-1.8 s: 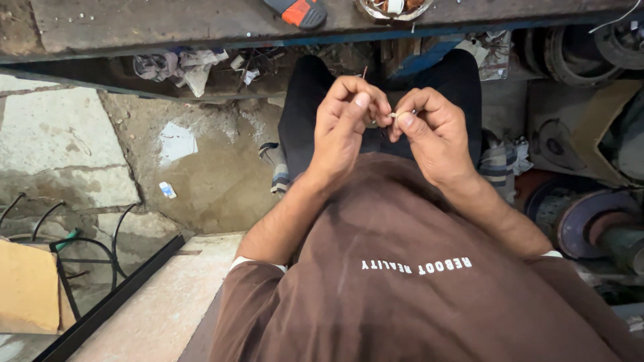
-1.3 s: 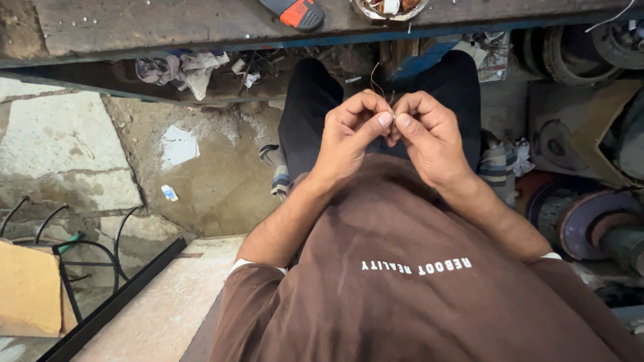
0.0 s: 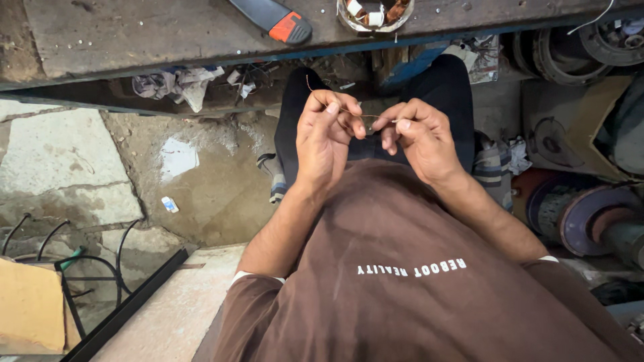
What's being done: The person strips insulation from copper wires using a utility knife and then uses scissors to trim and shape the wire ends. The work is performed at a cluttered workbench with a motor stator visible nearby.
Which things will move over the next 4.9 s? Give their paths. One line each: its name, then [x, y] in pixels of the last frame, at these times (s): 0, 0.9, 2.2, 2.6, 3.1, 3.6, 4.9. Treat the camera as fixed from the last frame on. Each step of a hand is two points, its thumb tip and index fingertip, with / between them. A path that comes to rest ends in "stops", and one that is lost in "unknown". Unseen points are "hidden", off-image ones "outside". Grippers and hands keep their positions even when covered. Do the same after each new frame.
orange and grey utility knife: [264, 12] [264, 12] [264, 12] [187, 13] [231, 69] [222, 95] [224, 100]
copper wire with white insulation: [366, 116] [386, 121] [364, 128] [265, 89] [244, 52] [248, 54] [251, 50]
left hand: [330, 102]/[336, 105] [373, 130]/[369, 107] [358, 132]/[358, 130] [268, 97]/[269, 91] [243, 57]/[239, 55] [248, 56]/[243, 55] [255, 70]/[246, 54]
right hand: [403, 120]/[399, 128] [392, 127]/[389, 130] [369, 127]/[373, 123] [266, 49]/[265, 3] [309, 73]/[305, 54] [306, 104]/[285, 69] [309, 118]/[289, 85]

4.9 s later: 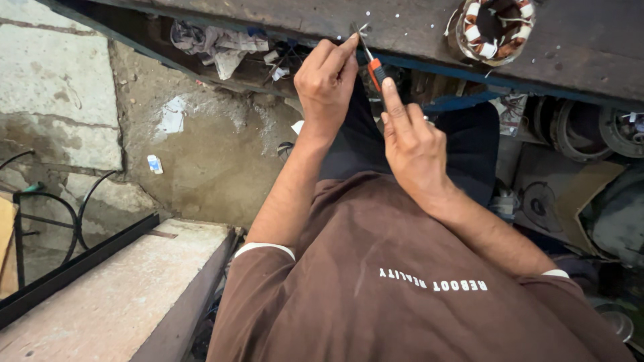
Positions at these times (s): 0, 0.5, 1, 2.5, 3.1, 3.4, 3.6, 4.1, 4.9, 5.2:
orange and grey utility knife: [377, 74] [386, 82] [391, 81] [386, 84] [386, 84] [385, 85] [383, 84] [380, 76] [393, 76] [400, 91]
copper wire with white insulation: [358, 33] [358, 32] [357, 32] [356, 35] [357, 36] [357, 36] [355, 35] [352, 34] [355, 34] [350, 47]
left hand: [351, 54]/[354, 36] [350, 49]/[352, 32] [350, 51]/[352, 33] [347, 48]/[347, 38] [345, 47]/[346, 36] [348, 47]/[347, 38] [346, 48]/[347, 39] [345, 47]/[345, 38] [348, 45]/[347, 36] [342, 52]/[344, 47]
right hand: [385, 117]/[388, 80] [395, 118]/[395, 83] [402, 118]/[402, 82] [396, 120]/[396, 84] [395, 118]/[395, 82] [394, 119]/[394, 84] [393, 121]/[394, 85] [394, 115]/[392, 79] [409, 109]/[405, 74] [414, 120]/[420, 87]

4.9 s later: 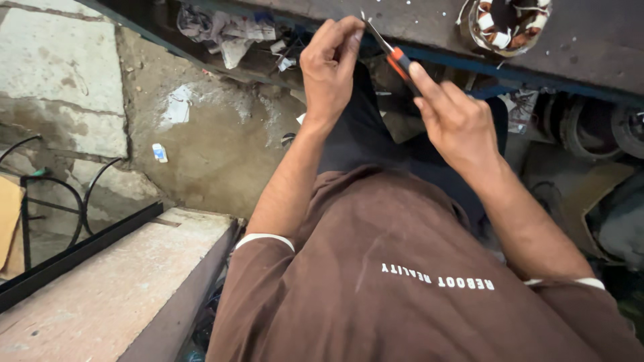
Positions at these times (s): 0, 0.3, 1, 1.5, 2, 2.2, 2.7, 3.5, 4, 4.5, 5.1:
orange and grey utility knife: [401, 65] [408, 82] [392, 7] stops
copper wire with white insulation: [363, 21] [358, 35] [374, 92] [387, 103] [415, 154] [419, 156] [404, 116] [406, 119] [410, 120] [418, 124] [410, 120]
left hand: [355, 33]/[355, 24] [350, 40]/[351, 35] [365, 93]/[366, 88] [382, 109]/[375, 109] [406, 152]/[384, 166] [411, 156]/[386, 171] [398, 124]/[395, 123] [399, 123]/[399, 119] [406, 124]/[408, 113] [412, 129]/[411, 119] [405, 121]/[402, 119]
right hand: [417, 100]/[414, 63] [422, 112]/[429, 77] [371, 91]/[372, 76] [389, 113]/[391, 110] [428, 148]/[428, 162] [435, 150]/[440, 167] [410, 119]/[408, 128] [405, 122]/[416, 116] [415, 122]/[416, 118] [428, 120]/[425, 118] [424, 117]/[420, 117]

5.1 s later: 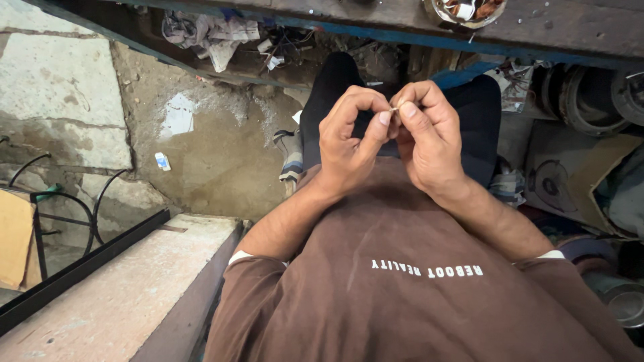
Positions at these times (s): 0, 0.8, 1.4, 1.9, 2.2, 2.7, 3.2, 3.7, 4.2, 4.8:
copper wire with white insulation: [393, 110] [401, 111] [404, 103] [404, 96] [404, 98] [400, 104] [402, 107] [411, 112] [413, 109] [401, 104]
left hand: [387, 111]/[384, 109] [398, 118]/[397, 116] [404, 111]/[399, 110] [400, 101]/[396, 106] [398, 103]/[396, 105] [396, 109]/[397, 111] [399, 109]/[395, 113] [404, 110]/[401, 116] [406, 112]/[407, 111] [398, 106]/[395, 107]
right hand: [408, 106]/[404, 107] [414, 100]/[409, 101] [414, 101]/[414, 97] [409, 105]/[408, 108] [417, 100]/[425, 82] [402, 102]/[407, 96] [401, 104]/[411, 100] [412, 115]/[420, 110] [413, 108]/[422, 106] [403, 110]/[409, 103]

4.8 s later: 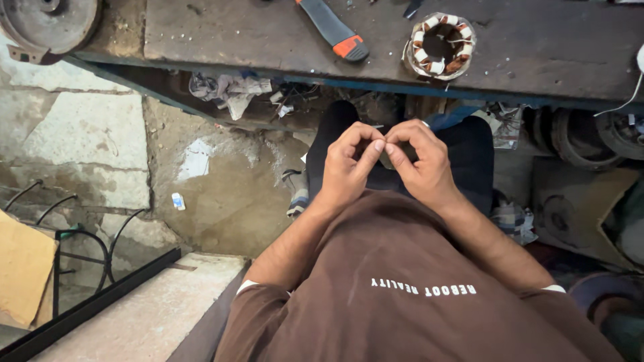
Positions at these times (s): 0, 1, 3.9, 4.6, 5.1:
orange and grey utility knife: [324, 18] [334, 36] hidden outside outside
copper wire with white insulation: [384, 141] hidden [220, 122] [334, 53] [404, 108]
left hand: [381, 142]/[379, 143] [288, 92]/[282, 92] [224, 132]/[219, 129] [323, 64]/[328, 22] [401, 105]/[411, 81]
right hand: [386, 146]/[390, 140] [340, 63]/[343, 49] [168, 51]/[173, 33] [408, 164]/[418, 154] [470, 150]/[460, 134]

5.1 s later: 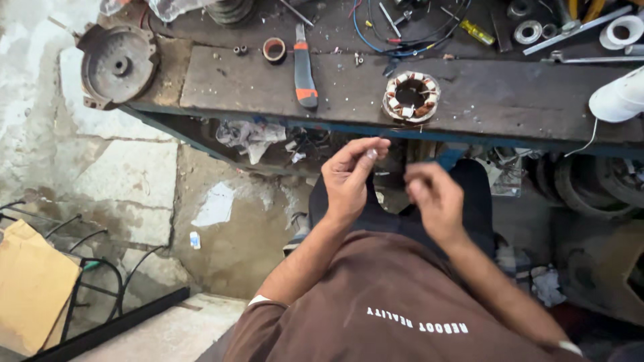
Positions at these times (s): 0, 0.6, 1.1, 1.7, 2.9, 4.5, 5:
copper wire with white insulation: [373, 154] [379, 158] [384, 160] [365, 140] hidden [407, 121] [405, 117]
left hand: [372, 152]/[377, 140] [368, 162]/[373, 154] [369, 173]/[373, 172] [339, 130]/[341, 130] [355, 123]/[360, 119] [401, 131]/[404, 127] [401, 128]/[404, 125]
right hand: [414, 181]/[411, 172] [393, 161]/[390, 146] [404, 136]/[394, 146] [425, 163]/[414, 168] [378, 186]/[375, 180] unknown

